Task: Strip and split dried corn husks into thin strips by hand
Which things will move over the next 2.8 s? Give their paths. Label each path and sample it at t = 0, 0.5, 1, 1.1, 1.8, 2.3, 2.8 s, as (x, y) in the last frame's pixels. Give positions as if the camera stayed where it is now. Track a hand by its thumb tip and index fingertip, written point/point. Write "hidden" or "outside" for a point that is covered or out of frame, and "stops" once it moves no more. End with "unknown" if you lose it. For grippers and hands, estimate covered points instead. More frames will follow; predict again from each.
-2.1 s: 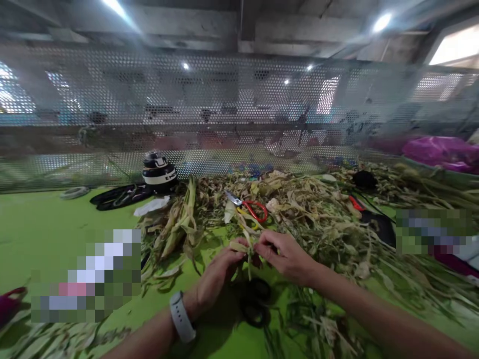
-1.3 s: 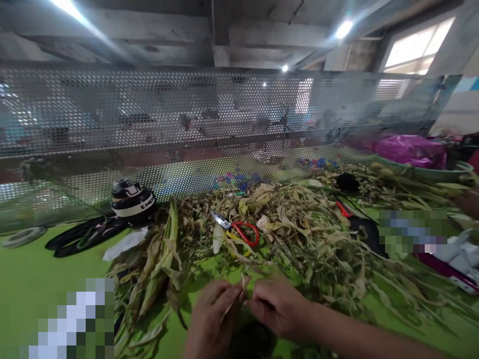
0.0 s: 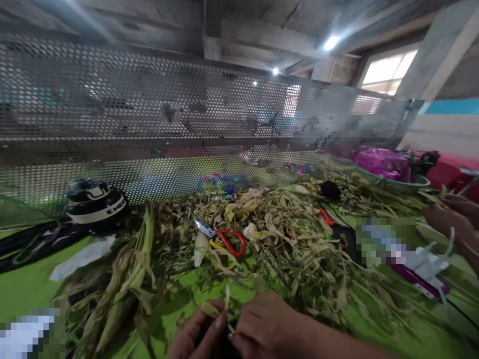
small knot of woven husk strips: (225, 311) (220, 307) (221, 304) (221, 302) (225, 304) (229, 308) hidden
large pale whole corn husk: hidden hidden hidden hidden (231, 210) (231, 210) (237, 200)

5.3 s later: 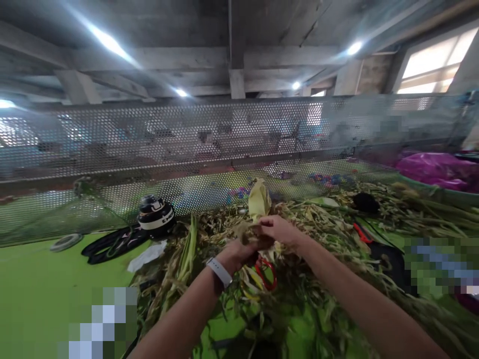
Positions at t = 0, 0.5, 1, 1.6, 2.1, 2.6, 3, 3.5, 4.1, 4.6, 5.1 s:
wide dried husk leaf: (252, 234) (273, 271) (292, 298) (253, 284) hidden hidden hidden hidden hidden hidden hidden
brownish corn husk with stalk: hidden hidden hidden hidden (229, 226) (218, 204) (251, 210) (266, 227) (255, 230) (237, 241) (231, 233)
right hand: (258, 227)/(255, 229) (268, 235)/(262, 237) (269, 249)/(267, 253) (279, 235)/(276, 229) (268, 249)/(266, 248) (266, 249)/(265, 249) (269, 235)/(263, 242) (274, 234)/(273, 226) (264, 244)/(264, 241) (277, 233)/(276, 235) (272, 251)/(269, 250)

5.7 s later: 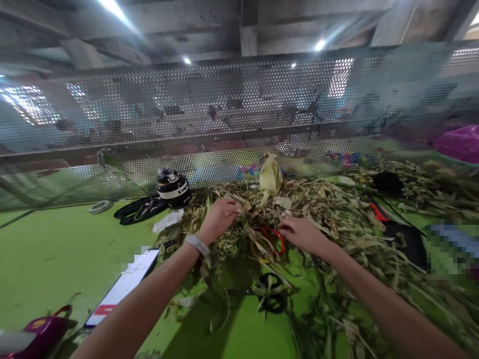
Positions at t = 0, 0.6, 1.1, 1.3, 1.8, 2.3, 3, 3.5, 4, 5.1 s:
long pale green husk leaf: hidden (204, 127) (273, 203) (273, 212) (274, 210) (276, 212) (271, 227) (268, 236) (268, 238) (235, 220)
left hand: (237, 213)/(243, 210) (191, 112)/(190, 115) (271, 195)/(271, 198) (275, 205)/(273, 208) (275, 206)/(272, 207) (282, 221)/(278, 226) (274, 227)/(272, 230) (272, 228)/(271, 234) (265, 230)/(269, 237) (230, 206)/(228, 213)
right hand: (282, 230)/(279, 233) (300, 201)/(297, 193) (288, 209)/(288, 192) (281, 215)/(276, 216) (277, 219)/(277, 224) (284, 208)/(284, 218) (271, 223)/(273, 228) (273, 227)/(279, 235) (275, 229)/(276, 233) (301, 227)/(296, 219)

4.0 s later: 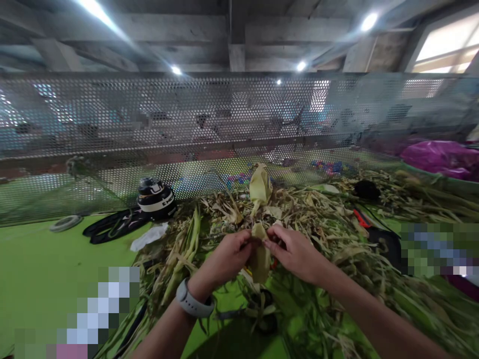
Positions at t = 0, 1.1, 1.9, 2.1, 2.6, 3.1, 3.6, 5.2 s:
scissors with red and yellow handles: (258, 268) (258, 268) (258, 268) (258, 268) (252, 263) (262, 262) (288, 271) (312, 250)
long pale green husk leaf: (260, 251) (225, 234) (238, 221) (235, 218) (218, 208) (218, 207) (217, 202) (250, 217)
left hand: (256, 243)/(260, 250) (220, 218)/(218, 226) (224, 210)/(223, 214) (225, 213)/(226, 216) (207, 205)/(206, 204) (216, 212)/(213, 208) (212, 210)/(209, 206) (244, 226)/(238, 221)
right hand: (267, 242)/(268, 246) (292, 238)/(287, 230) (267, 237)/(268, 248) (270, 232)/(272, 242) (263, 269)/(261, 258) (276, 271)/(279, 263) (298, 297)/(294, 281) (311, 246)/(303, 261)

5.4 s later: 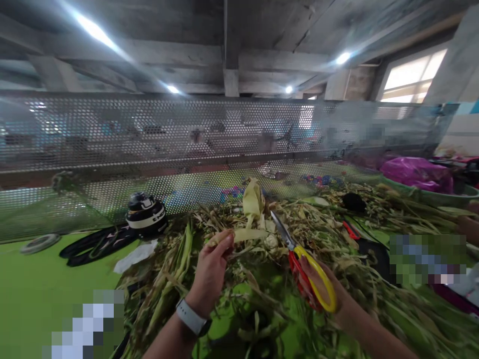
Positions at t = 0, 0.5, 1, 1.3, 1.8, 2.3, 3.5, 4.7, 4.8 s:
scissors with red and yellow handles: (302, 262) (298, 268) (294, 287) (296, 290) (293, 270) (290, 290) stops
long pale green husk leaf: (241, 235) (221, 249) (241, 246) (250, 253) (253, 258) (257, 274) (246, 236) (265, 235) (265, 231)
left hand: (233, 238)/(230, 232) (231, 240)/(233, 237) (245, 246)/(252, 257) (255, 256)/(255, 271) (256, 256)/(262, 267) (258, 254)/(266, 250) (260, 252)/(260, 264) (266, 255)/(263, 255) (264, 253)/(263, 252)
right hand: (302, 261)/(296, 274) (301, 273)/(297, 274) (297, 301)/(292, 297) (296, 308)/(295, 301) (289, 273)/(297, 277) (277, 257)/(274, 254) (266, 266)/(262, 268) (267, 249)/(271, 260) (267, 250)/(273, 262)

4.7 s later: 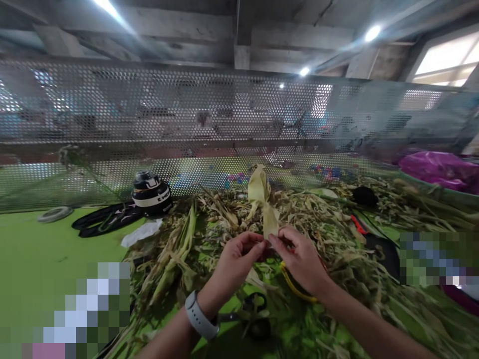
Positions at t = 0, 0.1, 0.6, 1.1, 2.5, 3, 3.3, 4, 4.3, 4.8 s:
long pale green husk leaf: (270, 222) (270, 218) (269, 218) (266, 228) (257, 227) (258, 253) (253, 246) (255, 240) (259, 234) (262, 229)
left hand: (269, 243)/(267, 242) (267, 241)/(267, 239) (261, 239)/(259, 225) (180, 202)/(179, 198) (267, 241)/(268, 246) (271, 252)/(269, 242) (271, 256)/(270, 246) (269, 259)/(267, 247) (268, 248)/(265, 247) (267, 251)/(264, 250)
right hand: (271, 237)/(274, 248) (270, 238)/(276, 250) (271, 239)/(277, 251) (269, 243)/(276, 257) (268, 249)/(269, 237) (276, 239)/(278, 242) (272, 250)/(279, 257) (268, 249)/(275, 262) (268, 243)/(272, 256) (272, 239)/(277, 251)

